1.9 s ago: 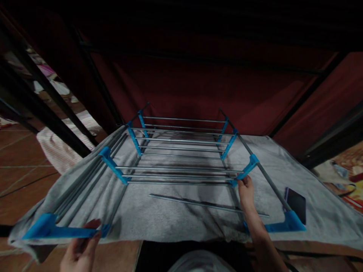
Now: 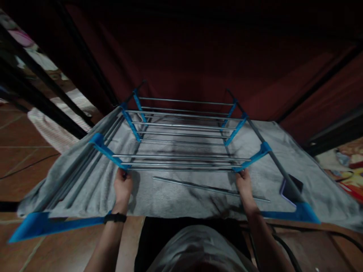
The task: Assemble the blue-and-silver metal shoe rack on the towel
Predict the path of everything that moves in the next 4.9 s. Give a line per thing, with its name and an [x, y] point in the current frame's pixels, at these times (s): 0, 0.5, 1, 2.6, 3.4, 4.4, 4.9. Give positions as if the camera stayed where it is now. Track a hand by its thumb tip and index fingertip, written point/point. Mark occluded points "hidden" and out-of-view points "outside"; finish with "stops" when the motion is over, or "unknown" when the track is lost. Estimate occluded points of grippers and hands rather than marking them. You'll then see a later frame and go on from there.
silver metal rod: [210, 189] [210, 189] [210, 189] [199, 175] [197, 169] [180, 153] [180, 151]
left hand: [131, 173]/[128, 166] [132, 174]/[129, 169] [169, 190]/[172, 178] unknown
right hand: [237, 173]/[238, 169] [236, 174]/[237, 168] [234, 175]/[237, 165] [221, 167]/[213, 166] [225, 162]/[217, 159] [224, 157]/[221, 150] [222, 157]/[218, 149]

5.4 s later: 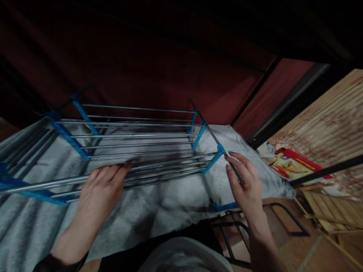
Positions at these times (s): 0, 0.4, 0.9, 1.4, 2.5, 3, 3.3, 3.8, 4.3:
silver metal rod: [142, 165] [148, 168] [148, 165] [136, 173] [146, 168] [136, 167] [137, 169] [146, 169] [147, 167]
left hand: [119, 176]/[131, 166] [137, 173]/[148, 160] [140, 172]/[151, 163] [156, 171]/[158, 165] [177, 163]/[183, 158] [181, 164]/[184, 162] stops
right hand: [229, 170]/[225, 160] [226, 150]/[220, 150] [221, 149]/[215, 149] [221, 152]/[220, 152] [220, 150]/[215, 149] [221, 152]/[220, 153] [222, 152]/[220, 153] [217, 151]/[213, 151] [221, 155]/[214, 151]

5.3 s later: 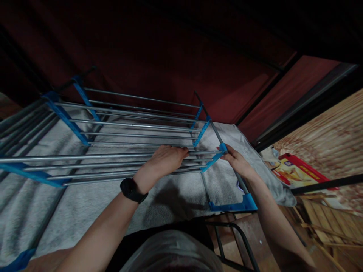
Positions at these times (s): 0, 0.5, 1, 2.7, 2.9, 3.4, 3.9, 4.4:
blue-and-silver shoe rack: [146, 147] [145, 146] [146, 148] [135, 151] [136, 148] stops
silver metal rod: [142, 156] [140, 158] [141, 158] [136, 160] [139, 158] [143, 153] [145, 149] [146, 150]
left hand: [187, 155]/[185, 156] [187, 157]/[186, 156] [182, 157]/[185, 156] outside outside [10, 137]/[21, 141] [11, 137]/[19, 140] [13, 136]/[17, 138]
right hand: [222, 155]/[217, 146] [222, 156]/[217, 147] [220, 155]/[217, 151] [104, 176]/[88, 168] [85, 167]/[73, 159] [78, 158]/[69, 161] [83, 152]/[71, 151] [77, 153]/[72, 153]

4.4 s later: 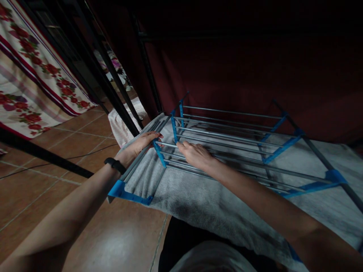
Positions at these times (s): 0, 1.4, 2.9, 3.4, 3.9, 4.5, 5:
blue-and-silver shoe rack: [216, 153] [214, 152] [214, 149] [215, 150] [218, 150] [222, 149] [222, 149]
left hand: [161, 135]/[161, 136] [161, 134]/[163, 137] [156, 180]/[160, 175] unknown
right hand: [184, 150]/[178, 149] [181, 152]/[179, 152] [279, 196]/[279, 189] [288, 196]/[293, 188] unknown

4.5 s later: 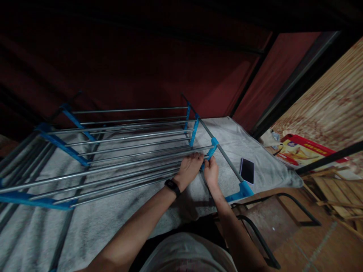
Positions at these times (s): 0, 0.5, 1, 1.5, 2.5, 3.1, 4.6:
left hand: [199, 161]/[202, 158] [199, 160]/[201, 158] [200, 160]/[201, 158] [200, 160]/[201, 159] [201, 159]/[201, 160] [193, 164]/[195, 158] [173, 179]/[182, 170]

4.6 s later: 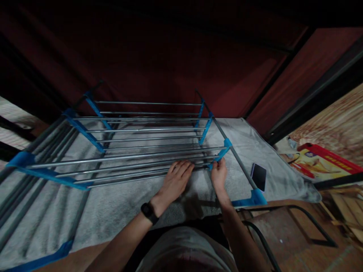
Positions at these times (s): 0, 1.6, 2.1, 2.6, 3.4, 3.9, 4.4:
blue-and-silver shoe rack: [156, 149] [154, 152] [155, 148] [154, 149] [157, 148] [160, 144] [162, 143]
left hand: [185, 176]/[194, 168] [87, 195]/[76, 185] [114, 195]/[116, 186] [148, 181]/[152, 175] [150, 180]/[155, 176] [154, 176]/[158, 173] [156, 173]/[161, 170]
right hand: [216, 162]/[215, 159] [211, 168]/[215, 161] [210, 175]/[210, 168] unknown

